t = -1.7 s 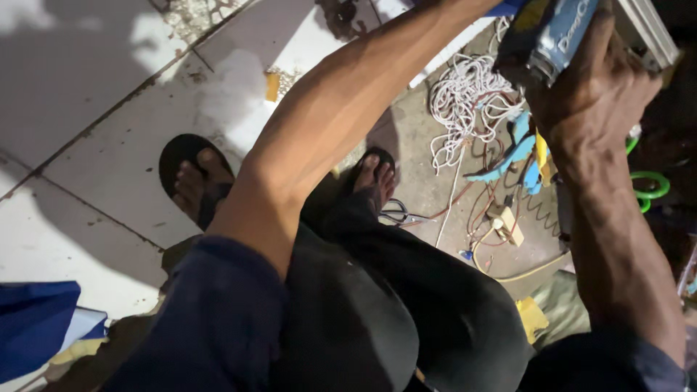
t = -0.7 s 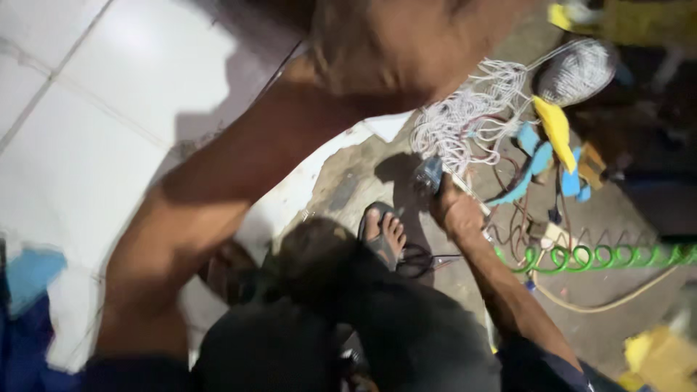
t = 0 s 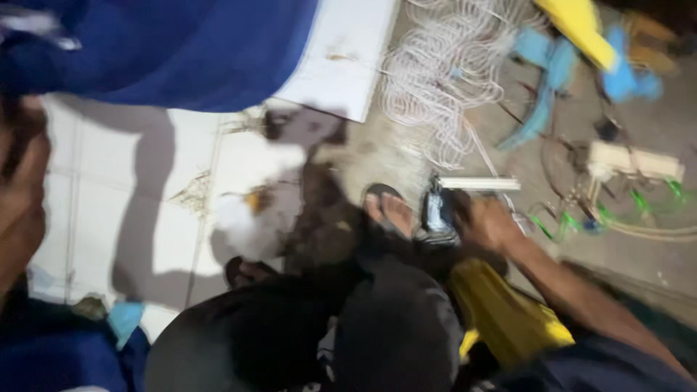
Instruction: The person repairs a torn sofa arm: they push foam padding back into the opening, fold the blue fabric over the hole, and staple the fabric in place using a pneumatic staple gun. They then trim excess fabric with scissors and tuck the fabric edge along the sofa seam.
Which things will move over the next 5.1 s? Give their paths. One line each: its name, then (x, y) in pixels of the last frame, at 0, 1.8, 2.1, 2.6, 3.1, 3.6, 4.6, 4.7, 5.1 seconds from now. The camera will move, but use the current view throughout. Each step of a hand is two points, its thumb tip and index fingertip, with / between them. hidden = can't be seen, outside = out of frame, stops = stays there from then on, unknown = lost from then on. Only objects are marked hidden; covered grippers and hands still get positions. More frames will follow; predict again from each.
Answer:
blue pneumatic staple gun: (457, 207) (378, 252) stops
black scissors: hidden hidden (458, 198) (320, 154) (438, 107) (444, 138) stops
left hand: (65, 142)/(60, 100) (31, 85)/(1, 46) (51, 97)/(24, 79) (78, 114)/(59, 108) (140, 104)/(71, 59) (188, 97)/(107, 58) (151, 93)/(74, 40) (147, 88)/(83, 44) (148, 109)/(91, 64)
right hand: (461, 219)/(473, 209) (464, 233)/(470, 217) (453, 211)/(460, 191) (341, 188)/(340, 166) (438, 131)/(455, 118) (172, 64)/(107, 55) (128, 28)/outside (133, 32)/(57, 3) (113, 48)/(84, 52)

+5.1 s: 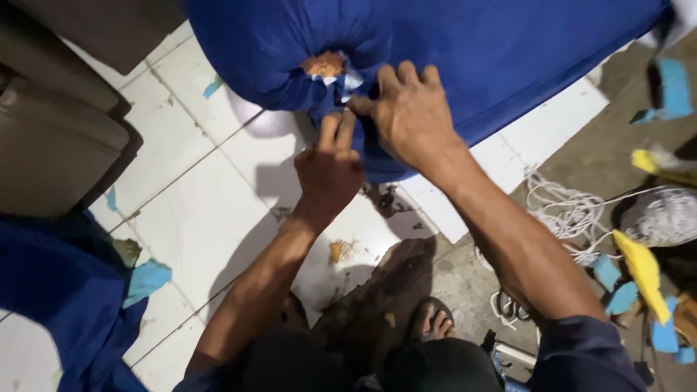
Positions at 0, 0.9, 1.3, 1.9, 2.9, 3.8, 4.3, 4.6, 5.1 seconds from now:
black scissors: (512, 303) (512, 303) (512, 303) (511, 286) (419, 98) (433, 92) (406, 160) (367, 169) (341, 166)
left hand: (349, 150)/(349, 109) (345, 153)/(340, 116) (320, 159)/(306, 121) (372, 163)/(351, 116) (394, 164)/(380, 117) (395, 164)/(385, 117) (404, 165)/(398, 129) (391, 166)/(393, 131) (386, 165)/(389, 138)
right hand: (378, 112)/(354, 102) (392, 179)/(376, 142) (476, 377)/(485, 387) (500, 286)/(514, 275) (477, 63)/(518, 44) (505, 33)/(548, 28) (430, 157)/(446, 169) (417, 138)/(380, 176) (386, 139)/(359, 176)

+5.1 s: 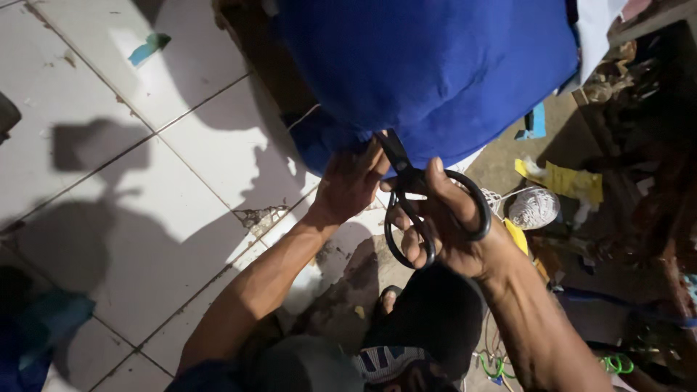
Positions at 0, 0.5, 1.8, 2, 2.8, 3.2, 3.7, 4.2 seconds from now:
black scissors: (414, 185) (364, 189) (305, 172) (328, 179) (468, 210) (463, 207) (453, 218) (451, 216)
left hand: (377, 169)/(389, 145) (336, 208)/(332, 187) (252, 315)/(248, 300) (250, 277)/(249, 261) (377, 122)/(350, 101) (374, 124)/(343, 102) (348, 114)/(337, 93) (368, 137)/(340, 100)
right hand: (443, 159)/(387, 187) (368, 195)/(346, 189) (290, 184)/(292, 166) (322, 188)/(325, 167) (458, 205)/(468, 193) (456, 206)/(463, 199) (455, 214)/(458, 208) (443, 222)/(460, 217)

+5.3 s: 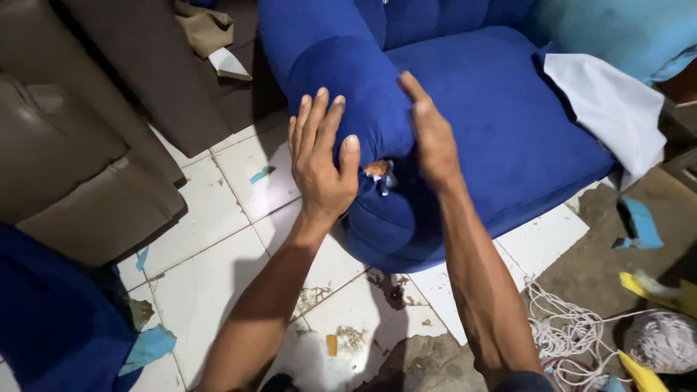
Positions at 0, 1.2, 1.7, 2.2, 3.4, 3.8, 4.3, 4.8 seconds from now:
left hand: (351, 139)/(340, 103) (261, 85)/(274, 56) (272, 64)/(274, 39) (268, 56)/(269, 56) (265, 33)/(264, 54) (257, 20)/(262, 26) (269, 47)/(267, 73) (250, 52)/(246, 63)
right hand: (419, 98)/(402, 79) (492, 255)/(473, 259) (301, 104)/(301, 82) (282, 67)/(298, 65) (263, 62)/(299, 54) (276, 63)/(302, 58) (308, 241)/(316, 185) (416, 354)/(444, 330)

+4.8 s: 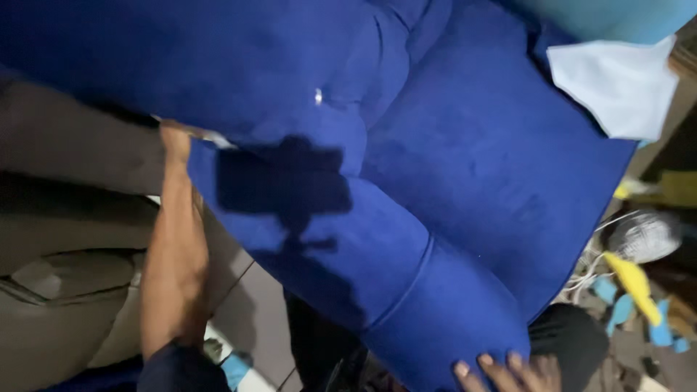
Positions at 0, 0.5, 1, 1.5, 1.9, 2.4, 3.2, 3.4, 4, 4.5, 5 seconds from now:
left hand: (191, 85)/(191, 97) (205, 126)/(206, 134) (271, 170)/(271, 177) (280, 194)/(278, 198) (231, 256)/(224, 254) (169, 139)/(173, 135) (135, 110)/(138, 122) (120, 106)/(126, 124) (155, 94)/(181, 107) (173, 75)/(192, 91) (280, 133)/(258, 127)
right hand: (456, 364)/(477, 353) (367, 182)/(342, 196) (393, 162)/(357, 173) (388, 166)/(355, 176) (375, 180)/(357, 180) (381, 187)/(367, 183) (383, 194)/(372, 185) (380, 191)/(368, 181) (318, 214)/(297, 170) (338, 154)/(343, 145) (336, 144)/(339, 136)

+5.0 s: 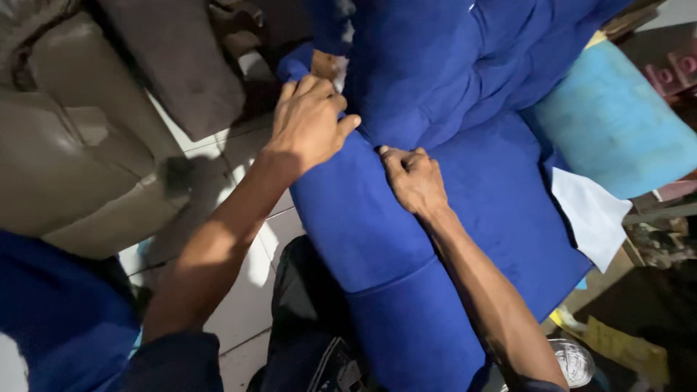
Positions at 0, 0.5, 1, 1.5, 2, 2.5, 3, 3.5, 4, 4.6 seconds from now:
blue velvet sofa: (452, 158) (452, 158) (452, 158) (452, 158) (452, 158) (444, 176) (555, 243) (512, 222) (557, 239) (563, 238)
left hand: (357, 119)/(342, 107) (338, 109)/(337, 108) (343, 118)/(335, 98) (342, 100)/(343, 100) (346, 100)/(339, 91) (303, 56)/(325, 77) (469, 279)/(464, 259) (429, 267)/(430, 255) (472, 273)/(467, 266) (486, 282)/(478, 265)
right hand: (387, 152)/(386, 151) (383, 157)/(376, 152) (376, 163)/(376, 143) (381, 158)/(379, 141) (457, 316)/(473, 285) (461, 323)/(459, 319) (558, 330)/(571, 317) (537, 308)/(552, 293) (502, 292)/(508, 274) (504, 285)/(517, 270)

